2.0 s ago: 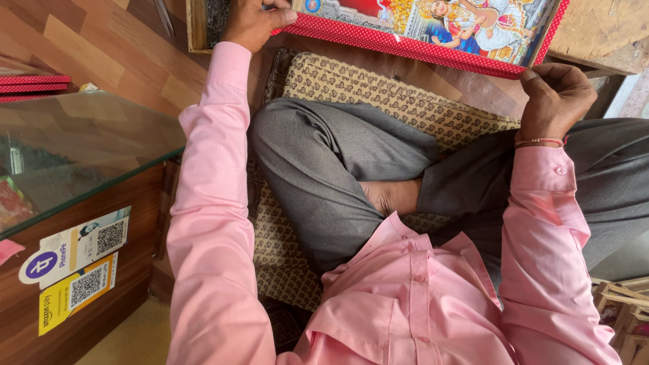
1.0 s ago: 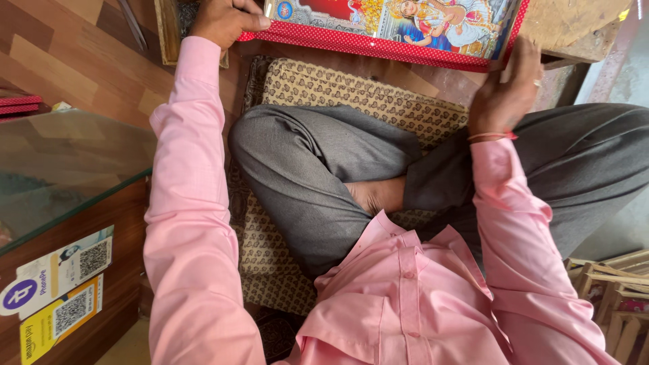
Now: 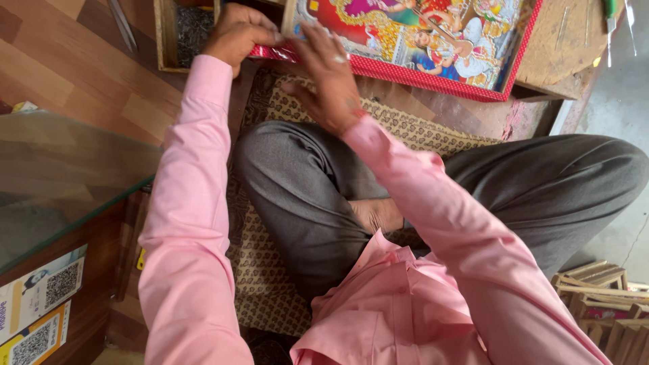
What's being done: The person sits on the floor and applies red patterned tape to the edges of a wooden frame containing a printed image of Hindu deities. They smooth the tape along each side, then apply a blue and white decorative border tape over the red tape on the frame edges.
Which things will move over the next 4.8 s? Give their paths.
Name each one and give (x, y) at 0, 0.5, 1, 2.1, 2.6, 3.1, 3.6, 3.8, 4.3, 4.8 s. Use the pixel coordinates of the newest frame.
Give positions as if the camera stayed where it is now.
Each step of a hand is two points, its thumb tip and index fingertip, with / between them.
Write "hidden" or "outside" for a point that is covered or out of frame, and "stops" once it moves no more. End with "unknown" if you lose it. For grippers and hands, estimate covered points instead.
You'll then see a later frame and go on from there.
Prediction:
wooden framed deity picture: (411, 30) (445, 6) outside (430, 23) (425, 37) (435, 39) (436, 40) (432, 43) (428, 44) (426, 36)
red polka-dot tape roll: (256, 51) (285, 90) (356, 120) outside (637, 61) (622, 75) (616, 70) (610, 76) (612, 83) (617, 78)
left hand: (279, 36)/(279, 32) (305, 65)/(301, 65) (344, 65)/(323, 35) (426, 61)/(427, 22) outside/(440, 2) (463, 5)/(444, 1) outside outside outside outside
right hand: (291, 87)/(306, 39) (431, 62)/(423, 58) (456, 58)/(457, 49) (488, 19)/(462, 7) (466, 40)/(468, 8) (500, 14)/(512, 16) outside/(518, 11) (495, 21)/outside (444, 55)/(457, 16) (446, 53)/(462, 13)

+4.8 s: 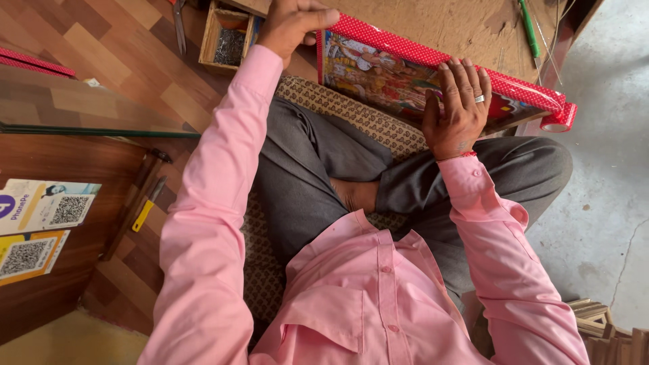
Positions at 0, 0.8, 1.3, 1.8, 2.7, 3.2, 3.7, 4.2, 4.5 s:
wooden framed deity picture: (418, 81) (407, 85) (399, 83) (422, 91) (431, 94) (419, 97) (420, 104) (422, 96) (409, 91)
red polka-dot tape roll: (559, 119) (547, 128) (539, 125) (537, 129) (552, 122) (573, 124) (568, 134) (565, 139) (564, 138)
left hand: (332, 17)/(325, 16) (334, 12)/(328, 21) (336, 10)/(331, 10) (342, 19)/(329, 26) (332, 17)/(331, 21) (403, 84)/(423, 53) (463, 120)/(492, 84) (533, 97)/(511, 91) (519, 89)/(502, 86)
right hand: (433, 95)/(445, 65) (381, 50)/(405, 32) (384, 32)/(394, 38) (372, 67)/(369, 46) (364, 60)/(371, 49) (455, 96)/(492, 57) (564, 104)/(560, 112) stops

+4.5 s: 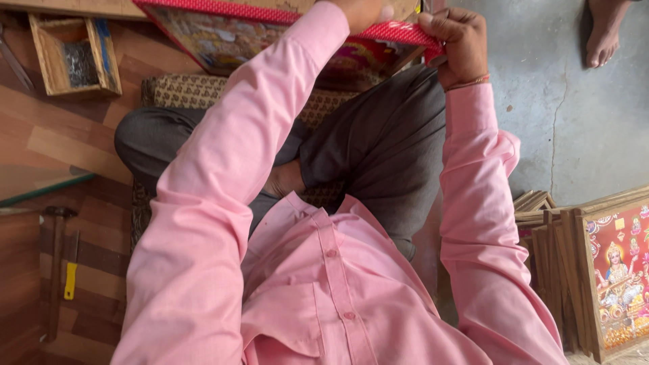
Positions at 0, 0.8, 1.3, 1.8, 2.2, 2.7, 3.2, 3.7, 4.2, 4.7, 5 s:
wooden framed deity picture: (279, 41) (298, 45) (290, 48) (286, 41) (305, 49) (265, 63) outside outside (260, 16) (259, 23) (262, 31)
red polka-dot tape roll: (435, 56) (441, 57) (434, 50) (438, 44) (435, 51) (418, 67) (392, 86) (339, 89) (327, 81) (324, 85) (236, 87)
left hand: (394, 12)/(379, 12) (415, 45)/(423, 30) (427, 51)/(429, 33) (420, 40)/(417, 31) (228, 22)/(219, 8) (162, 25)/(146, 9) (216, 60)/(219, 58) (187, 37)/(201, 41) (201, 35)/(195, 37) (322, 105)/(324, 93) (252, 97)/(241, 90)
right hand: (427, 22)/(425, 28) (434, 22)/(430, 29) (452, 28)/(443, 24) (440, 28)/(444, 19) (439, 29)/(442, 20) (338, 61)/(351, 43) outside (342, 38)/(333, 47) (344, 45)/(326, 53) (334, 49)/(326, 56) (336, 48)/(330, 56)

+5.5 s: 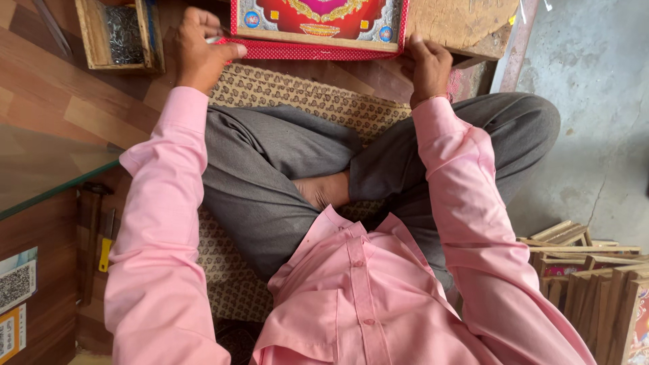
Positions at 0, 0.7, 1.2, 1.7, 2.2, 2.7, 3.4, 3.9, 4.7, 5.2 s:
wooden framed deity picture: (319, 18) (323, 24) (326, 27) (331, 23) (343, 19) (348, 19) (350, 4) stops
red polka-dot tape roll: (218, 46) (226, 37) (222, 35) (231, 34) (250, 59) (255, 64) (262, 65) (259, 67) (267, 62) outside
small metal cutting blade: outside outside hidden hidden hidden hidden outside (405, 12) (263, 53) (380, 34)
left hand: (242, 47)/(219, 31) (242, 28)/(233, 18) (241, 23)/(233, 17) (244, 25)/(235, 18) (263, 40)/(259, 40) (266, 45)/(264, 45) (275, 47)/(273, 46) (275, 49)/(278, 51) (276, 47)/(280, 53) outside
right hand: (411, 37)/(405, 41) (403, 44)/(410, 42) (404, 41)/(410, 41) (413, 41)/(422, 34) (409, 63)/(428, 23) (292, 79)/(275, 35) (465, 11)/(480, 13) (343, 43)/(341, 31) (284, 61)/(282, 46) outside

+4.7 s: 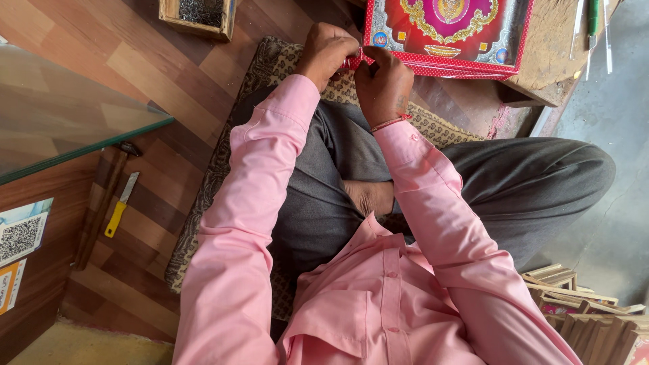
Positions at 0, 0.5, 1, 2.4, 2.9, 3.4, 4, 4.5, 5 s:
wooden framed deity picture: (448, 25) (448, 25) (482, 31) (581, 12) (500, 4) (535, 52) (586, 63) (555, 50) (552, 60)
red polka-dot tape roll: (350, 61) outside hidden hidden outside stops
small metal cutting blade: (363, 55) (484, 62) (598, 68) hidden hidden hidden hidden hidden hidden
left hand: (355, 46)/(357, 52) outside outside outside (387, 43)/(388, 34) (506, 60)/(516, 26) (617, 7)/(600, 2) outside outside
right hand: (365, 63)/(366, 47) (547, 39)/(549, 23) (386, 61)/(401, 40) (597, 120)/(622, 91) (610, 43)/outside (579, 38)/outside outside outside outside

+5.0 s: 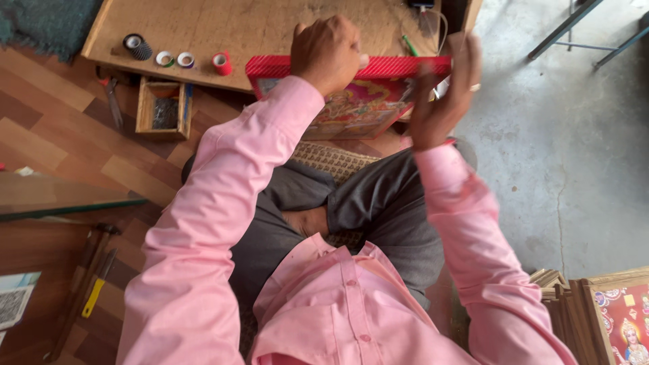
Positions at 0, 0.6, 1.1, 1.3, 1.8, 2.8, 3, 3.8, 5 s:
wooden framed deity picture: (350, 101) (354, 100) (335, 99) (334, 103) (342, 100) (316, 99) (317, 102) (321, 110) (335, 133)
left hand: (368, 56)/(352, 60) (370, 58)/(355, 59) (285, 40)/(278, 50) (268, 65)/(269, 69) (268, 52)/(268, 61) (232, 54)/(220, 40) unknown
right hand: (422, 68)/(438, 44) (416, 76)/(414, 59) (369, 85)/(361, 67) (364, 85)/(359, 66) (305, 78)/(291, 61) (430, 70)/(426, 64) (423, 93)/(431, 90) (435, 83)/(434, 85) (366, 135)/(365, 129)

